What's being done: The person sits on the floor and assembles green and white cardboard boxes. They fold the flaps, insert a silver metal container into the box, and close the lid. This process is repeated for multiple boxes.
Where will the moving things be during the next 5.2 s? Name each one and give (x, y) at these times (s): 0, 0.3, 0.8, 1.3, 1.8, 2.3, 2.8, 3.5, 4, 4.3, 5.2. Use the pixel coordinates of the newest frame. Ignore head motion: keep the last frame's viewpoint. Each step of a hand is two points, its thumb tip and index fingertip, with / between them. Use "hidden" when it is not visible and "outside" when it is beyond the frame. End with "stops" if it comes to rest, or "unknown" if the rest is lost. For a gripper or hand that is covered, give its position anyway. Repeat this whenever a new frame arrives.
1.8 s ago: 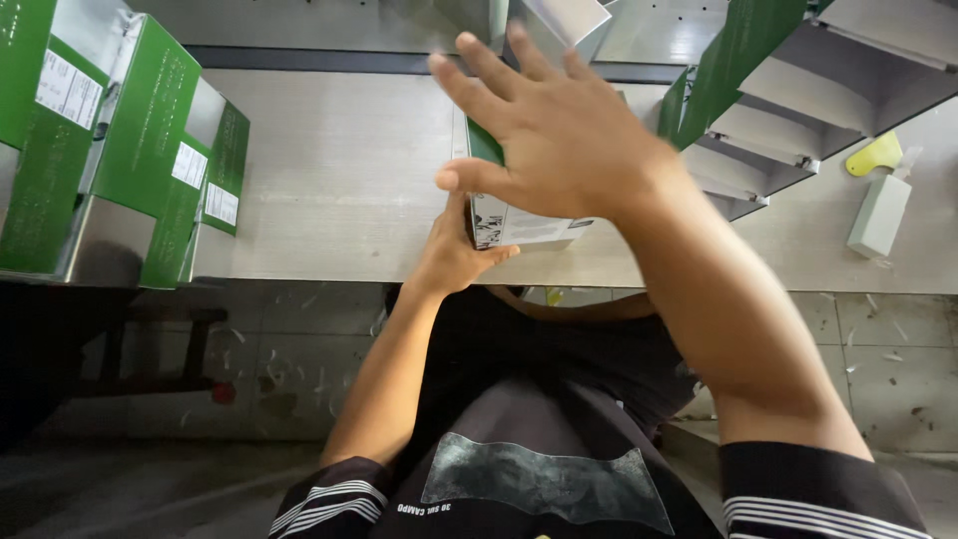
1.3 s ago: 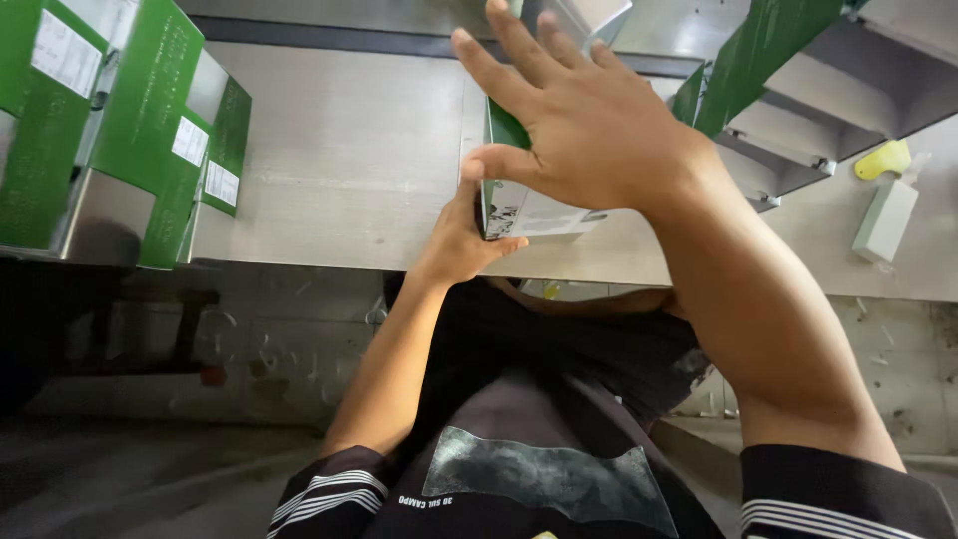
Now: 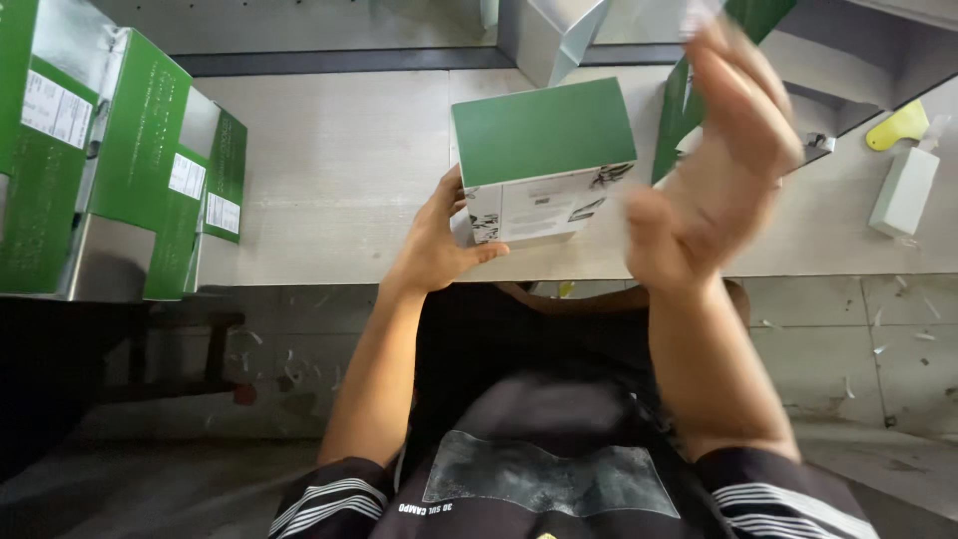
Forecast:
green and white cookie box with silver base: (542, 162) (542, 161) (538, 162) (534, 161) (545, 160) (572, 75) (276, 77) (389, 182) (414, 212) (423, 265) hidden
left hand: (507, 257)/(480, 169) (515, 258)/(483, 182) (510, 259)/(481, 187) (503, 250)/(503, 192) (508, 253)/(489, 178) (493, 173)/(472, 74) (139, 156)/(248, 204) (276, 235)/(324, 184) (273, 280)/(258, 211) (278, 473)/(42, 327) outside
right hand: (642, 207)/(719, 83) (509, 251)/(598, 178) (551, 248)/(592, 208) (553, 258)/(546, 202) (546, 253)/(555, 200) (597, 204)/(600, 129) (588, 330)/(521, 269) (425, 390)/(431, 354) (497, 350)/(478, 334) (589, 318)/(596, 332) (611, 345)/(612, 295)

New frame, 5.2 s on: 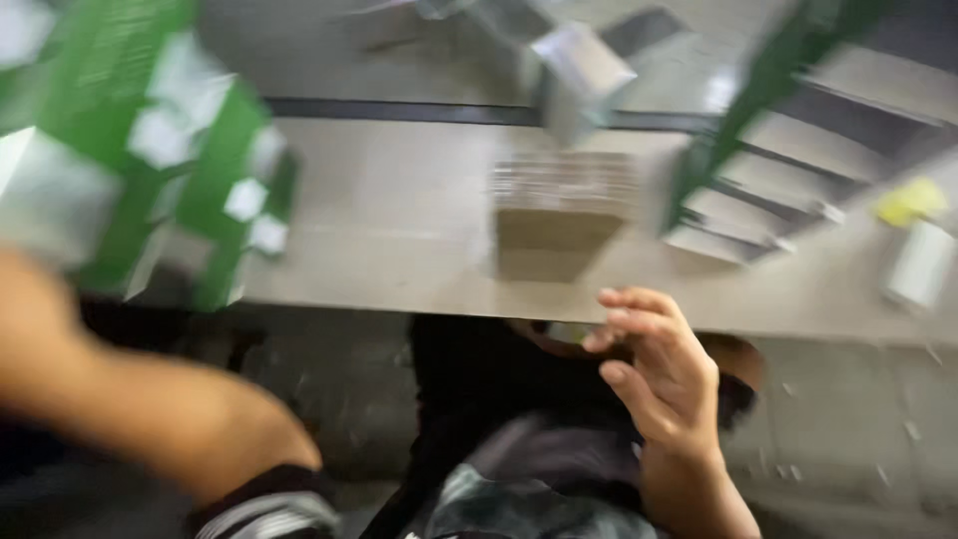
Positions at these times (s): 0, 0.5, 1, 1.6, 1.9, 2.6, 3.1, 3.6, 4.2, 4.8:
green and white cookie box: (891, 52) (937, 75) (781, 150) (600, 236) (606, 245) stops
silver rectangular sleeve: (579, 78) (579, 78) (579, 78) (595, 62) (588, 64) (637, 226) (669, 226) (688, 209) (717, 216) (665, 206)
taped brown cardboard block: (560, 213) (560, 213) (595, 159) (589, 118) stops
left hand: outside (532, 289)/(468, 191) (557, 239)/(521, 169) (594, 103)/(598, 66) (577, 103)/(564, 85) (528, 282)/(529, 176) (575, 263)/(569, 195) (517, 217)/(550, 178) (564, 262)/(566, 186) (584, 270)/(551, 132)
right hand: (617, 374)/(621, 331) outside unknown

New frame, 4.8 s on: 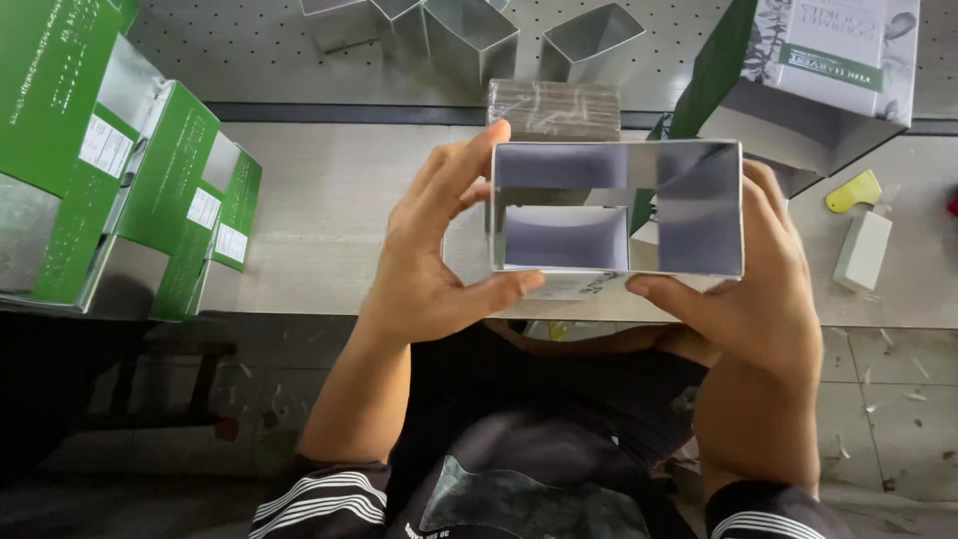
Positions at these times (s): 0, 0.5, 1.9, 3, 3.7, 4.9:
green and white cookie box: (564, 255) (557, 267) (572, 284) (804, 297) (852, 148) (559, 209)
silver rectangular sleeve: (617, 210) (589, 200) (591, 266) (641, 249) (634, 159) hidden
taped brown cardboard block: (554, 120) (554, 120) (554, 120) (554, 120) (524, 214) hidden
left hand: (538, 282)/(496, 141) (546, 275)/(493, 210) (557, 314)/(501, 288) (616, 341)/(605, 272) (519, 252)/(492, 181) (524, 299)/(472, 199)
right hand: (632, 296)/(698, 172) (595, 277)/(640, 177) (601, 323)/(615, 228) (686, 342)/(658, 290) (798, 237)/(906, 184) (558, 295)/(573, 254)

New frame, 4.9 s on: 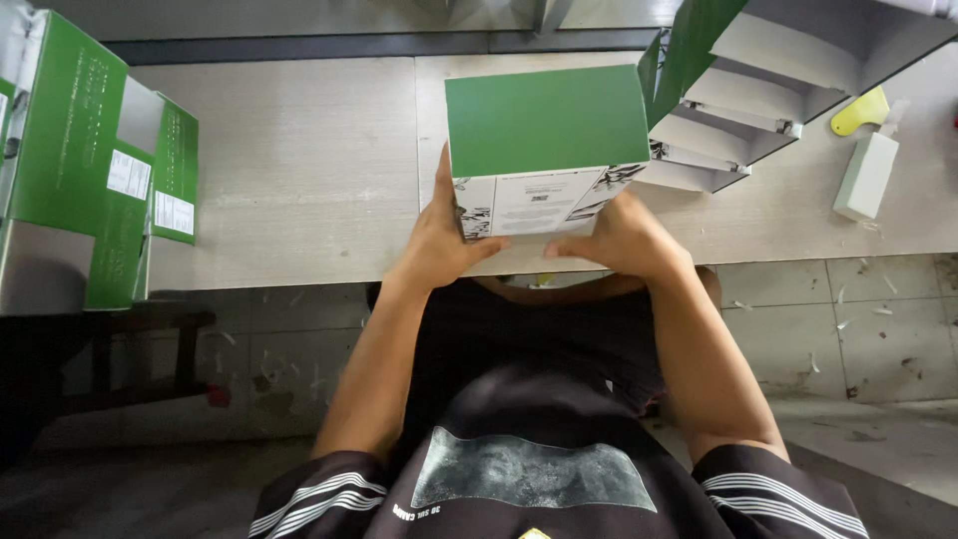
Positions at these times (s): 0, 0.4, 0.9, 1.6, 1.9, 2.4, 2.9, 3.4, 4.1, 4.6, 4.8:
green and white cookie box: (548, 153) (556, 153) (501, 190) (516, 192) (551, 161) (554, 163) (548, 159) (544, 159) (547, 158) (553, 149) (512, 180)
left hand: (513, 256)/(448, 146) (519, 260)/(442, 151) (513, 252)/(445, 156) (513, 252)/(455, 150) (510, 256)/(453, 152) (516, 257)/(461, 153) (520, 256)/(458, 162) (529, 250)/(476, 184) (522, 254)/(475, 186) (523, 253)/(472, 168) (524, 253)/(475, 181)
right hand: (550, 249)/(564, 202) (551, 263)/(592, 223) (415, 199)/(403, 56) (437, 168)/(421, 51) outside/(548, 37) (556, 103)/(557, 106) (593, 95)/(566, 109) (571, 277)/(587, 233) (565, 251)/(563, 237) (553, 304)/(522, 241) (448, 160)/(447, 5)

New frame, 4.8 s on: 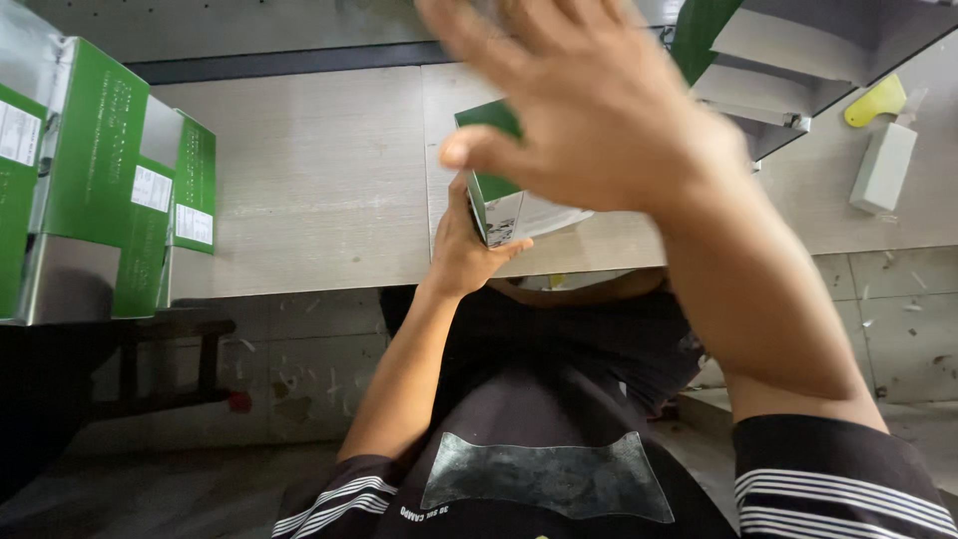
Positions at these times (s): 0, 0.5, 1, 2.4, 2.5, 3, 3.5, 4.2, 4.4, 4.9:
green and white cookie box: (516, 180) (528, 179) (516, 181) (542, 155) (541, 158) (540, 160) (548, 148) outside (194, 44) (270, 165)
silver rectangular sleeve: hidden hidden hidden hidden hidden hidden hidden (499, 61) (503, 245) (452, 282)
left hand: (531, 252)/(480, 181) (530, 251)/(486, 182) (526, 245)/(495, 178) (515, 252)/(483, 174) (511, 252)/(488, 177) (509, 253)/(507, 182) (516, 241)/(497, 172) (99, 97)/outside (253, 205)/(315, 109) (298, 248)/(351, 195)
right hand: (447, 160)/(444, 10) (451, 139)/(438, 32) (448, 139)/(453, 81) (546, 241)/(589, 200) (558, 244)/(593, 202) (559, 258)/(551, 202) (551, 246)/(554, 189) (658, 266)/(645, 226) (557, 329)/(470, 231) (431, 396)/(423, 307)

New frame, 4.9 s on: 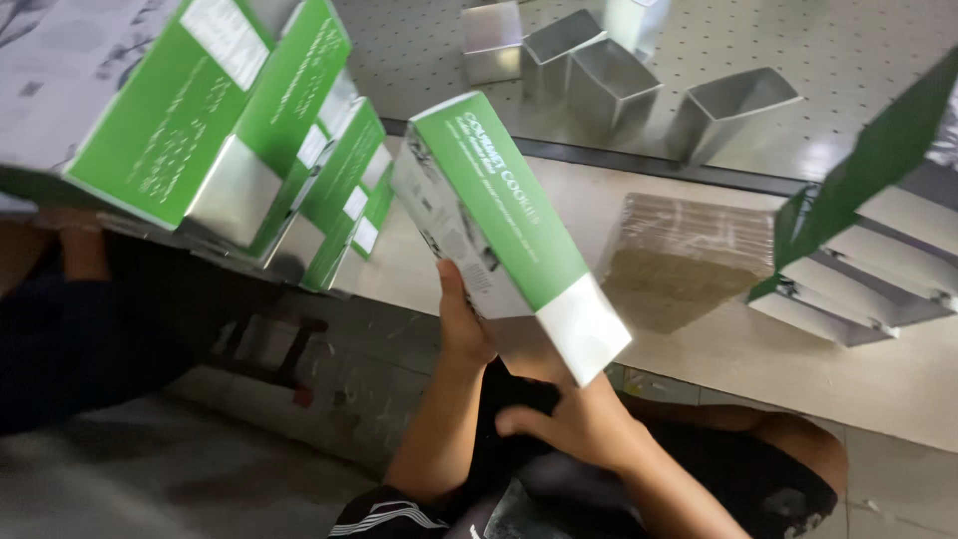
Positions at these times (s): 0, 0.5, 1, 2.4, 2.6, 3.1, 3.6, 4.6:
green and white cookie box: (482, 210) (479, 256) (428, 223) (379, 186) stops
green and white cookie box: (906, 165) (906, 165) (906, 165) (827, 434) (738, 323) (708, 301) (677, 311) (680, 305)
silver rectangular sleeve: (569, 337) (514, 362) (383, 292) (347, 253) stops
silver rectangular sleeve: (729, 115) (729, 115) (729, 115) (729, 115) (729, 115) (742, 102) (647, 65) (857, 311)
taped brown cardboard block: (689, 262) (689, 262) (689, 262) (735, 214) (747, 196) (750, 180) stops
left hand: (446, 275)/(496, 248) (455, 285)/(471, 265) (452, 286)/(462, 247) (658, 293)/(633, 230) (648, 285)/(657, 222) (726, 169)/(737, 125) (599, 132)/(600, 141) (656, 357)/(650, 231)
right hand: (514, 432)/(529, 354) (495, 413)/(507, 404) (531, 475)/(507, 413) outside (842, 332)/(815, 308) (747, 384)/(785, 282) (692, 373)/(776, 279) (867, 409)/outside

